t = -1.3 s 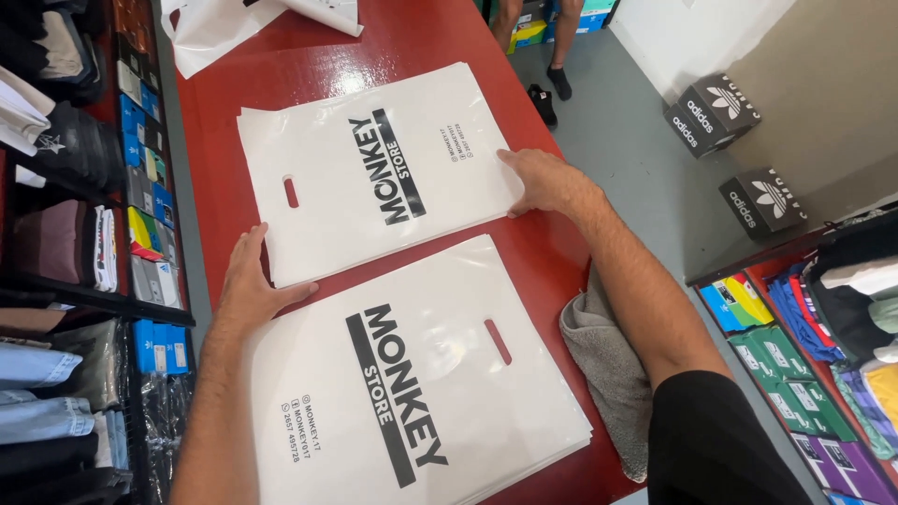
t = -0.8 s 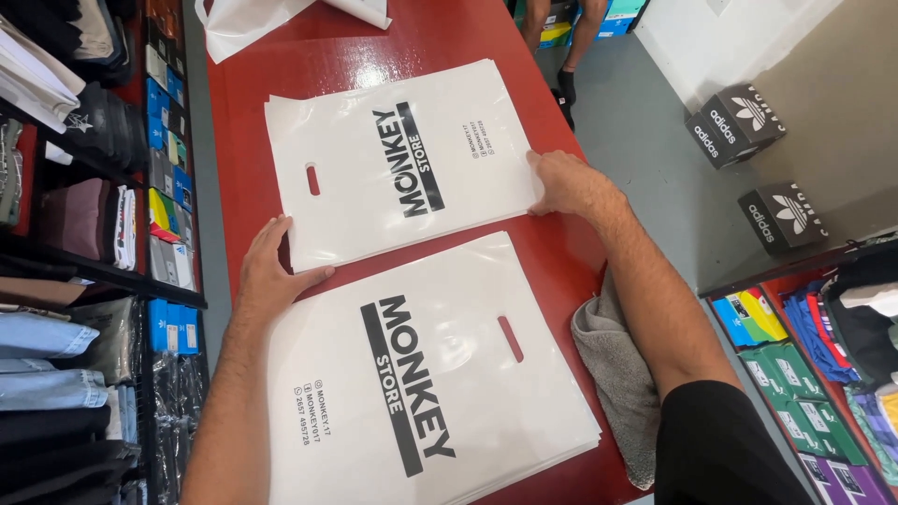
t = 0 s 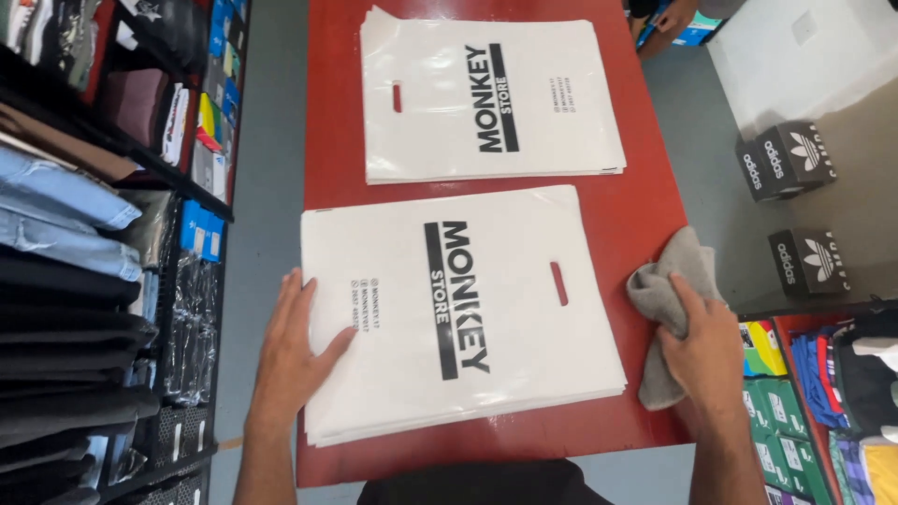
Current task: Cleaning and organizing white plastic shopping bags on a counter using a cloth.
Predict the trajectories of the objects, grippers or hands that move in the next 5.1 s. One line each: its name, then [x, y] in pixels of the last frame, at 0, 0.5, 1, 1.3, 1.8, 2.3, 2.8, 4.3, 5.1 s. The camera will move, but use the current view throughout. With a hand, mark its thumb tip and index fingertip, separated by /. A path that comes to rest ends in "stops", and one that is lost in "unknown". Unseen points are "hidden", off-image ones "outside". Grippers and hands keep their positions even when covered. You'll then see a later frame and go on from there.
grey cloth: [671, 306] [358, 259] [466, 294] [613, 317] [663, 307] [666, 307] [669, 308] [697, 293] [697, 293]
white Monkey Store plastic bag: [460, 309] [460, 309] [460, 309] [460, 309] [460, 309] [460, 309] [452, 299] [543, 340] [542, 327]
left hand: [347, 329]/[311, 277] [351, 317]/[328, 287] [352, 320]/[323, 274] [359, 320]/[328, 276] [361, 428]/[359, 393] [342, 431]/[349, 401] [345, 418]/[355, 401] [535, 444]/[553, 417] [407, 245]/[399, 244]
right hand: [661, 324]/[676, 269] [378, 297]/[353, 258] [473, 355]/[462, 305] [602, 354]/[600, 311] [631, 336]/[658, 289] [633, 337]/[661, 289] [635, 338]/[662, 289] [620, 455]/[626, 403] [718, 324]/[710, 307]

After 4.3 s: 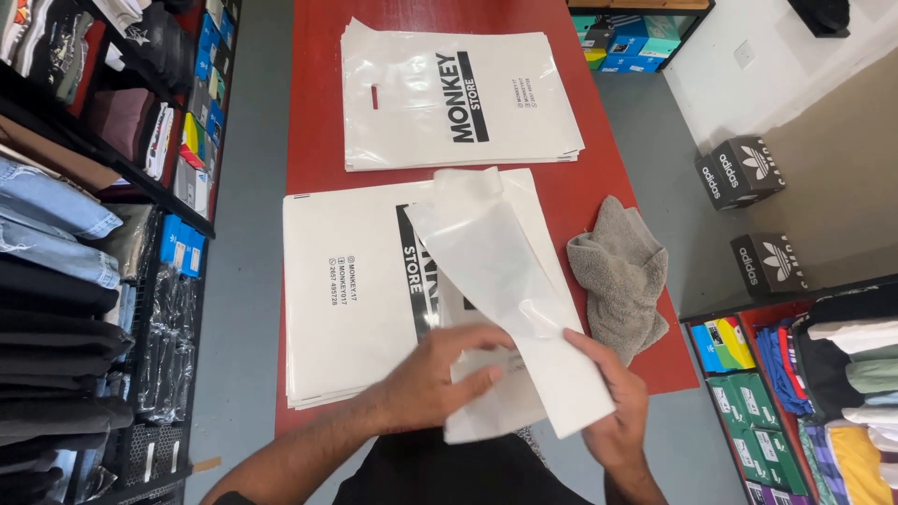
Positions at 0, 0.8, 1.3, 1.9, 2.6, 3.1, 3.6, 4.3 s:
grey cloth: [619, 281] [619, 281] [619, 281] [619, 281] [619, 281] [619, 281] [599, 241] [588, 246]
white Monkey Store plastic bag: [508, 302] [508, 292] [461, 325] [458, 85] [458, 99] [455, 96] stops
left hand: [493, 363]/[508, 341] [378, 201]/[372, 203] [335, 292]/[333, 271] [360, 71]/[350, 55] [359, 89]/[345, 71] [368, 72]/[342, 54] [311, 203]/[289, 177] [325, 297]/[291, 256]
right hand: [571, 380]/[576, 336] [653, 267]/[649, 258] [590, 317]/[594, 278] [557, 89]/[565, 76] [563, 92]/[565, 89] [555, 98]/[561, 97] [590, 278]/[608, 229] [600, 248]/[589, 201]

